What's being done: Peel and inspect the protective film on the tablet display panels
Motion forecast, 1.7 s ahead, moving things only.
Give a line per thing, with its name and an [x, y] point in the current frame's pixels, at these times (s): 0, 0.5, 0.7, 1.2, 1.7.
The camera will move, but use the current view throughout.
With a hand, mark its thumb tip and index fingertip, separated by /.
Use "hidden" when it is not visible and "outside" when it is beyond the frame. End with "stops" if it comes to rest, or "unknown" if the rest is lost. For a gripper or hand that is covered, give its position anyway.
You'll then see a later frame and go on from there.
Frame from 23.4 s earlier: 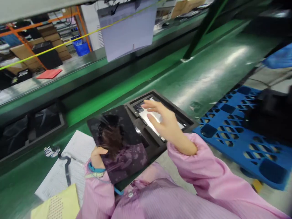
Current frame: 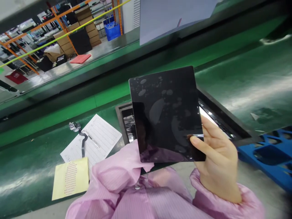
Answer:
black tablet display panel with protective film: [166, 116] [167, 119] [164, 124] [141, 121] [124, 116]
right hand: [188, 136]/[198, 115] [187, 145]/[199, 123] [184, 147]/[193, 126] [163, 128]/[160, 109] [141, 120]/[141, 104]

